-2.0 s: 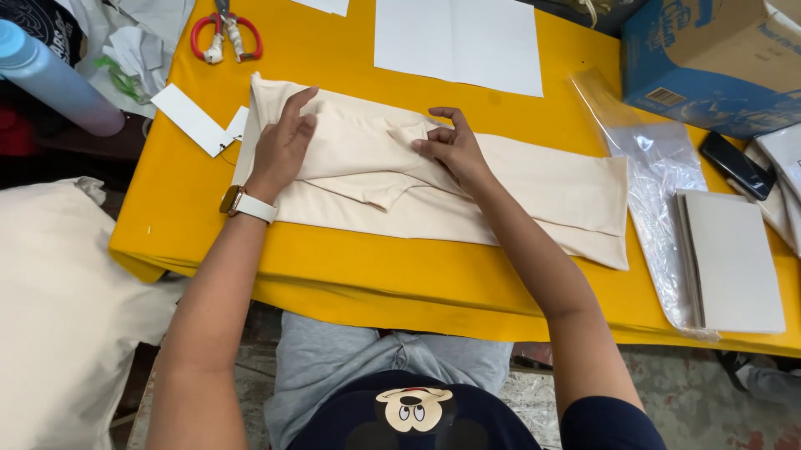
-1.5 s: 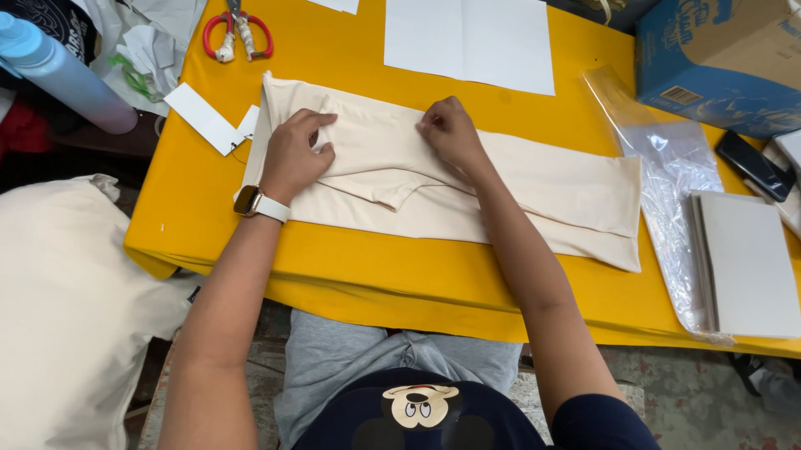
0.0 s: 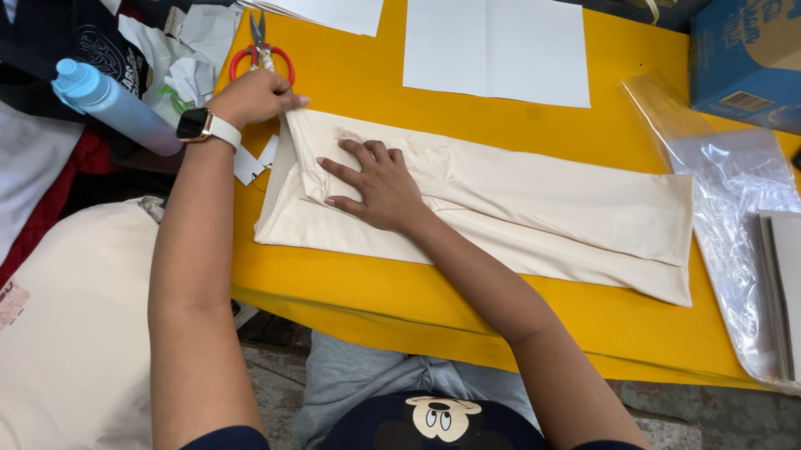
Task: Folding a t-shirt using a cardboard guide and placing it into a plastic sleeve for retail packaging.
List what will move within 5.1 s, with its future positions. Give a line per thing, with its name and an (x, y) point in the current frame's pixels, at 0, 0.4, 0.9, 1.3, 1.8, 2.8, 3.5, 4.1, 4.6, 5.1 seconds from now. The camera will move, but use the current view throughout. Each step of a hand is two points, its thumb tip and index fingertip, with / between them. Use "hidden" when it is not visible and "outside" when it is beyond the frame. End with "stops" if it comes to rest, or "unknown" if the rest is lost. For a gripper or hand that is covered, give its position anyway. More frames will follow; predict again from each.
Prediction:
cream t-shirt with hang tags: (476, 202) (476, 206) (473, 224) (472, 212) (446, 203) (295, 180) (475, 229) (505, 228) stops
left hand: (308, 106)/(274, 112) (302, 113)/(284, 119) (266, 233)/(228, 200) (349, 170)/(339, 134) (348, 181)/(335, 140) (345, 202)/(335, 179) (412, 176)/(414, 167) (468, 164)/(443, 169) (461, 133)/(445, 114) (463, 164)/(449, 155)
right hand: (329, 199)/(320, 160) (329, 200)/(319, 161) (329, 205)/(322, 169) (338, 196)/(325, 159) (634, 235)/(657, 208) (415, 114)/(421, 119) (586, 289)/(587, 278) (573, 181)/(581, 183) (567, 166)/(590, 165) (568, 167)/(581, 156)

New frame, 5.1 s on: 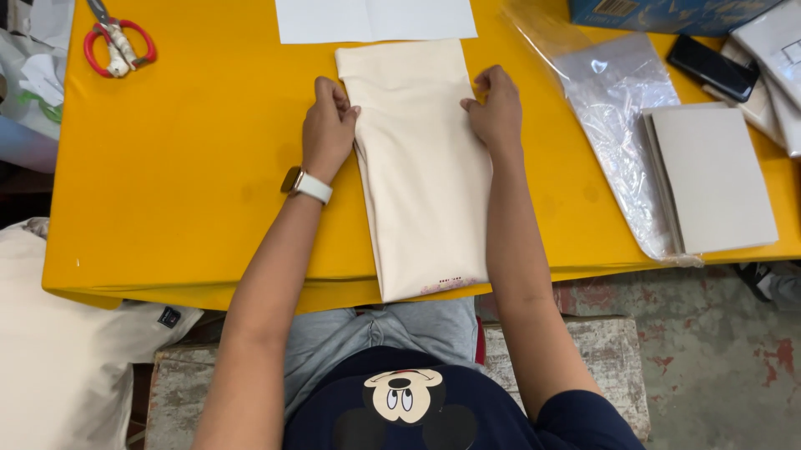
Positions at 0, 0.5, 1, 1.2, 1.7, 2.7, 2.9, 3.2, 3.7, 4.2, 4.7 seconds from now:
cream t-shirt with hang tags: (419, 169) (410, 178) (418, 172) (418, 169) (419, 170) (414, 174) (412, 174) (416, 174) (427, 173) (424, 173) (475, 47)
left hand: (358, 113)/(339, 104) (374, 211)/(358, 198) (399, 214)/(393, 175) (346, 145)/(336, 135) (361, 83)/(345, 63) (373, 172)/(364, 176) (384, 183)/(383, 162) (396, 178)/(392, 131) (374, 127)/(361, 129) (367, 113)/(362, 111) (379, 31)/(347, 22)
right hand: (465, 99)/(473, 85) (359, 98)/(356, 98) (379, 78)/(377, 73) (473, 53)/(477, 62) (471, 85)/(486, 72) (365, 47)/(361, 45) (361, 54)/(358, 52) (368, 47)/(370, 22) (483, 120)/(489, 116) (484, 114)/(491, 113) (586, 38)/(621, 31)

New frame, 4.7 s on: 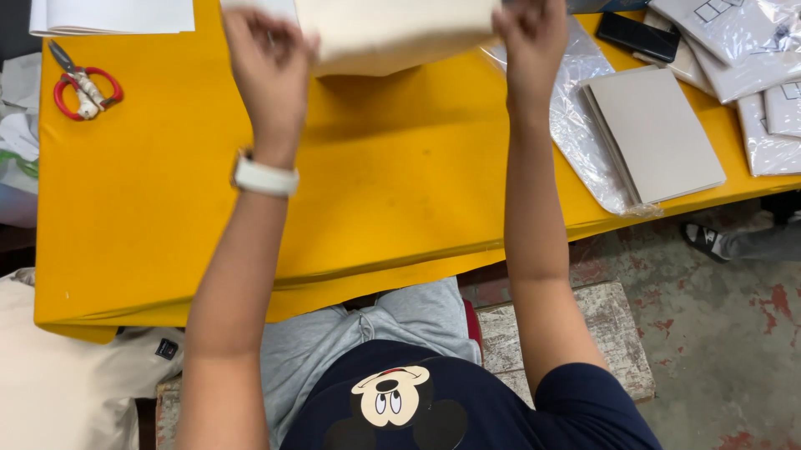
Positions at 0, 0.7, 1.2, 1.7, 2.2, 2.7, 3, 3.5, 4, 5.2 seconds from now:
cream t-shirt with hang tags: (394, 31) (395, 144) (390, 138) (397, 121) (378, 119) (376, 131) (372, 127) (373, 132) (382, 134) (382, 137)
left hand: (308, 30)/(276, 24) (355, 185)/(370, 174) (378, 190)/(378, 180) (382, 174)/(378, 172) (371, 172)/(367, 170) (439, 192)/(435, 167) (446, 170)/(439, 149) (450, 162)/(441, 149) (411, 203)/(407, 191) (314, 203)/(295, 183)
right hand: (497, 12)/(524, 1) (418, 233)/(414, 221) (412, 221)/(413, 208) (376, 191)/(380, 186) (391, 215)/(384, 216) (425, 159)/(425, 151) (437, 162)/(436, 151) (457, 182)/(456, 189) (439, 211)/(428, 211) (347, 180)/(359, 182)

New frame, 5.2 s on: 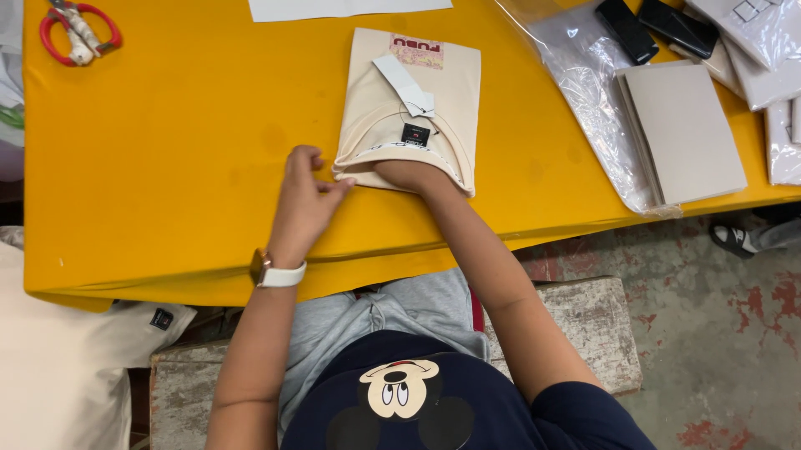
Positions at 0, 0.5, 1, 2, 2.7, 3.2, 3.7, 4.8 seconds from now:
cream t-shirt with hang tags: (411, 110) (411, 104) (405, 98) (410, 104) (411, 106) (418, 116) (464, 132) (488, 133)
white tissue paper sheet: (350, 8) (350, 8) (350, 8) (350, 8) (350, 8) (350, 8) (350, 8) outside
left hand: (334, 177)/(315, 153) (339, 172)/(336, 162) (352, 186)/(357, 181) (343, 197)/(341, 176) (358, 197)/(359, 191) (431, 185)/(442, 159) (478, 146)/(479, 120) outside
right hand: (370, 153)/(379, 156) (371, 154)/(374, 147) (364, 145)/(364, 133) (471, 178)/(471, 176) (481, 180)/(483, 181) (494, 204)/(481, 190) (502, 168)/(517, 140) (530, 176)/(534, 158)

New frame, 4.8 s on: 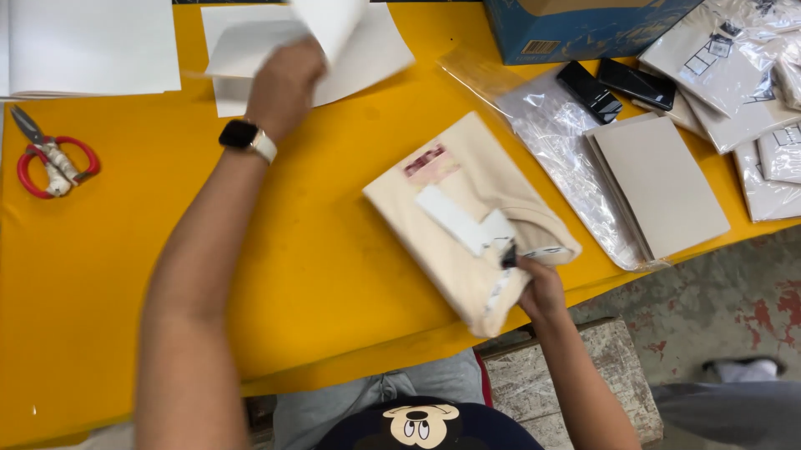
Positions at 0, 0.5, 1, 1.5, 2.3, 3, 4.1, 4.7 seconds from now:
cream t-shirt with hang tags: (469, 219) (485, 246) (428, 224) (407, 228) (419, 256) (414, 255) (390, 276) (389, 276)
white tissue paper sheet: (328, 27) (331, 206) (319, 205) (316, 204) (365, 207) (365, 220) (364, 214) (391, 221)
left hand: (314, 83)/(319, 83) (323, 247)/(328, 214) (302, 247)/(299, 211) (298, 246)/(297, 208) (392, 243)/(394, 246) (408, 301)/(400, 275) (351, 293)/(368, 278) (388, 232)/(369, 197)
right hand: (516, 261)/(518, 239) (542, 269)/(528, 256) (488, 244)/(486, 210) (458, 244)/(465, 219) (461, 217)/(474, 223) (504, 220)/(488, 188) (397, 265)/(400, 232) (416, 298)/(419, 245)

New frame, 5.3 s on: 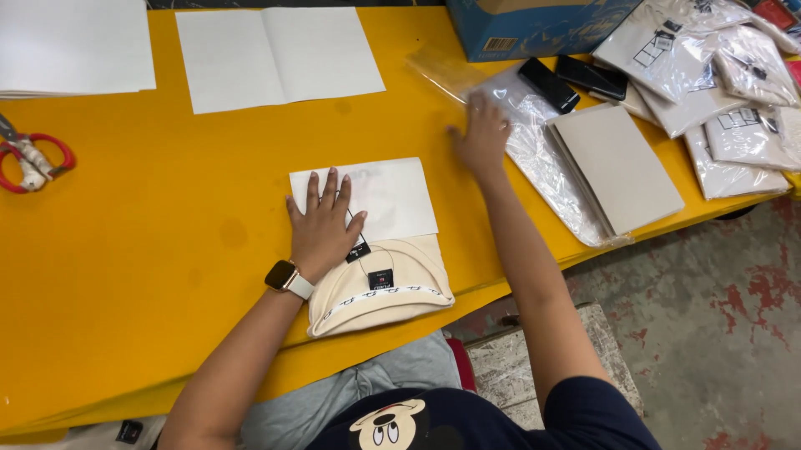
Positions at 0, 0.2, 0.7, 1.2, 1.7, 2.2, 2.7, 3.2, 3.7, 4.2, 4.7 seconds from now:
clear plastic sleeve: (482, 110) (435, 76) (341, 129) (277, 30) (249, 74) (240, 69) (235, 75) (309, 75) (316, 76) (320, 73) (323, 68)
left hand: (366, 213)/(349, 182) (354, 196)/(347, 177) (284, 172)/(269, 146) (213, 63)/(192, 19) (269, 152)/(273, 142) (237, 163)/(241, 163) (329, 146)/(274, 108) (294, 139)/(300, 133) (307, 126)/(307, 117) (305, 110)/(310, 105) (306, 121)/(319, 111)
right hand: (453, 130)/(463, 107) (438, 101)/(432, 96) (417, 120)/(443, 120) (353, 94)/(346, 104) (332, 154)/(329, 129) (321, 92)/(325, 104) (302, 72)/(294, 70) (377, 115)/(371, 116) (382, 106)/(370, 103) (374, 112)/(368, 105) (367, 110)/(376, 101)

